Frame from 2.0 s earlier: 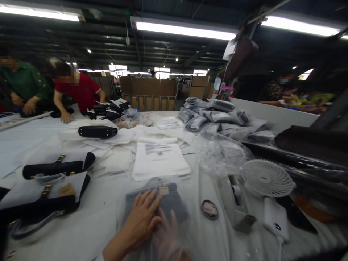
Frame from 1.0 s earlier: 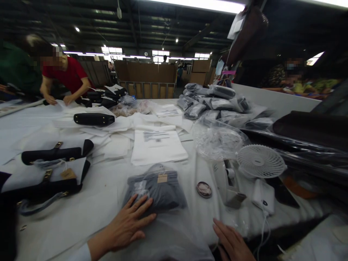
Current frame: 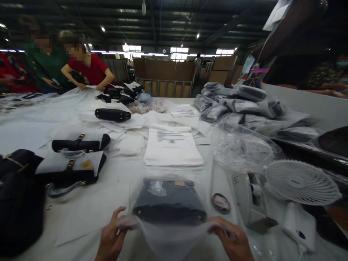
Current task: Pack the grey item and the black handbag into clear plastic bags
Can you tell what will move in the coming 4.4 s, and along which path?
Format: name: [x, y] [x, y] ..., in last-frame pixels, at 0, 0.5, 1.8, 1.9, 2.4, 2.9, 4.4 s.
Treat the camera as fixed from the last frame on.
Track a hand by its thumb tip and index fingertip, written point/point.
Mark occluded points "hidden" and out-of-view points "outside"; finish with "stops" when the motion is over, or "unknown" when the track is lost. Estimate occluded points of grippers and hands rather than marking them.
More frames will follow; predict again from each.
grey item in clear plastic bag: [169, 202] [170, 204] [170, 204] [170, 203] [170, 201] [172, 199] [157, 198]
left hand: [128, 220]/[131, 221] [133, 202]/[130, 205] [134, 203]/[133, 210] [127, 202]/[123, 198] [159, 207]/[156, 207] [158, 203]/[155, 205] [134, 200]/[124, 213]
right hand: [210, 224]/[207, 223] [213, 201]/[211, 203] [206, 195]/[203, 202] [207, 195]/[204, 202] [209, 194]/[204, 199] [203, 185]/[203, 197] [170, 198]/[172, 188]

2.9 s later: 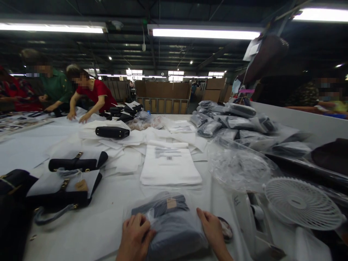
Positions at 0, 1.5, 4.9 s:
grey item in clear plastic bag: [167, 223] [150, 223] [160, 228]
left hand: [152, 229]/[149, 231] [126, 225]/[114, 242] [161, 252]/[174, 234]
right hand: [199, 206]/[200, 221] [165, 222]/[167, 210] outside

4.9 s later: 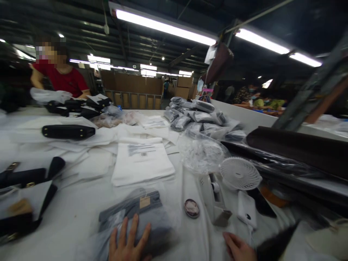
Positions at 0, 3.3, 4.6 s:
right hand: [223, 228]/[222, 232] [213, 220]/[213, 222] [111, 223]/[105, 206]

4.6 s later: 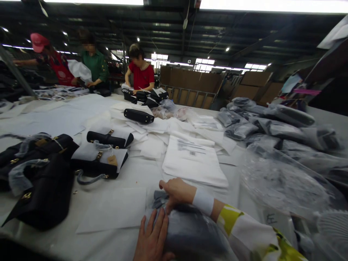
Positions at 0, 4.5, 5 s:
black handbag with gold clasp: [99, 159] [175, 234] outside
left hand: [165, 244]/[167, 217] [154, 198]/[158, 197] [147, 229]/[151, 229]
right hand: [166, 210]/[161, 191] [201, 241]/[203, 214] unknown

